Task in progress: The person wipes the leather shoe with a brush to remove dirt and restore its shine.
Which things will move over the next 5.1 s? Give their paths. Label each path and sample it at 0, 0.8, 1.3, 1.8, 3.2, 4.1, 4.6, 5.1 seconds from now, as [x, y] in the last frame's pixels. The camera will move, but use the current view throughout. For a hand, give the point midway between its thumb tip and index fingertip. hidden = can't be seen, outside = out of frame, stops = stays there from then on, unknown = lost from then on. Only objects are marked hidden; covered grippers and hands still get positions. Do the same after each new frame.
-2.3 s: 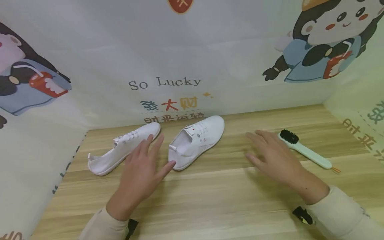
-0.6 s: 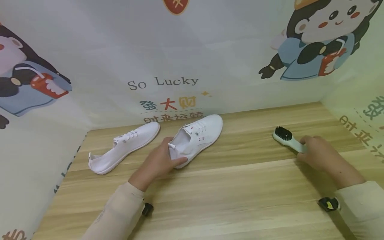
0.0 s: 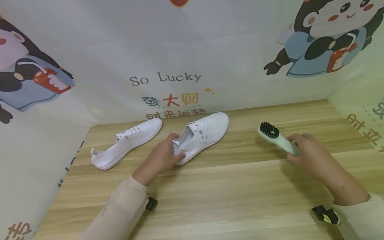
white leather shoe: [201, 138] [207, 146] [212, 151] [214, 153] [227, 162] [235, 177] [233, 171] [231, 170]
pale green shoe brush: [285, 145] [281, 148] [276, 150] [274, 150] [276, 150] [279, 148] stops
left hand: [179, 143] [182, 149] [184, 152] [186, 153] [193, 172] [196, 182] [197, 173] [196, 172]
right hand: [276, 146] [274, 150] stops

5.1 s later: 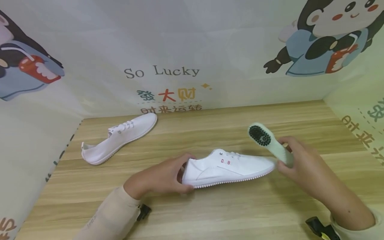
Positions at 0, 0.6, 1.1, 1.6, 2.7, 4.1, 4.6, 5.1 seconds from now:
pale green shoe brush: [276, 148] [275, 146] [266, 147] [217, 170] [227, 174] [220, 175] [220, 176] [236, 176]
right hand: [268, 149] [268, 148] [257, 147] [209, 167] [215, 173] [207, 174] [207, 172] [223, 172]

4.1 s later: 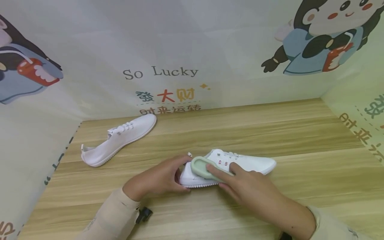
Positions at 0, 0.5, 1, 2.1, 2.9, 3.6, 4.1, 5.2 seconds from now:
pale green shoe brush: [220, 175] [220, 175] [235, 175] [221, 177] [260, 170] [228, 176] [231, 178] [224, 179]
right hand: [207, 173] [207, 172] [223, 171] [209, 173] [245, 167] [216, 172] [220, 174] [213, 174]

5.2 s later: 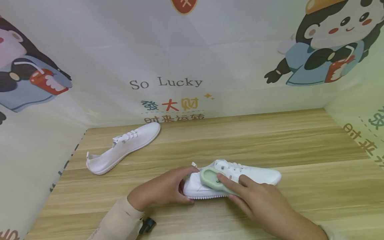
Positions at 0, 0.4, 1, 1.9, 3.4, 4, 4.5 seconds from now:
pale green shoe brush: [228, 188] [239, 188] [276, 183] [241, 189] [286, 178] [284, 180] [282, 180]
right hand: [217, 183] [226, 182] [261, 177] [229, 184] [270, 170] [268, 172] [267, 172]

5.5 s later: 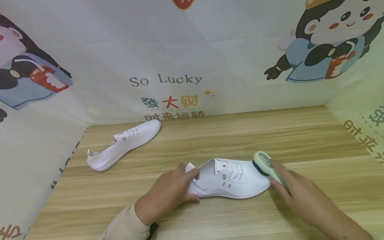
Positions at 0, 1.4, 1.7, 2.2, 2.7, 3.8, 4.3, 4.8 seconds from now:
left hand: [193, 184] [193, 176] stops
right hand: [261, 167] [267, 172] [259, 170] [262, 171] [267, 173] [264, 168] stops

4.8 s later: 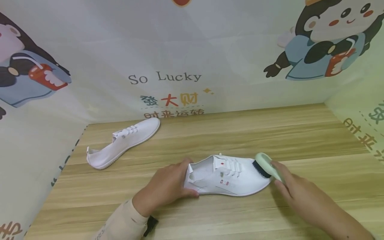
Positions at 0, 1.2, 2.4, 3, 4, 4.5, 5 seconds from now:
white leather shoe: [227, 176] [226, 176] [226, 176] [222, 168] [223, 172] [221, 172] [220, 174]
pale green shoe brush: [275, 175] [262, 159] [265, 158] [266, 156] [254, 160] [253, 164] [245, 168]
left hand: [191, 177] [189, 178] [195, 175] [194, 166] [193, 169] [191, 173] [187, 173]
right hand: [262, 167] [249, 152] [252, 150] [253, 149] [241, 155] [239, 159] [233, 164]

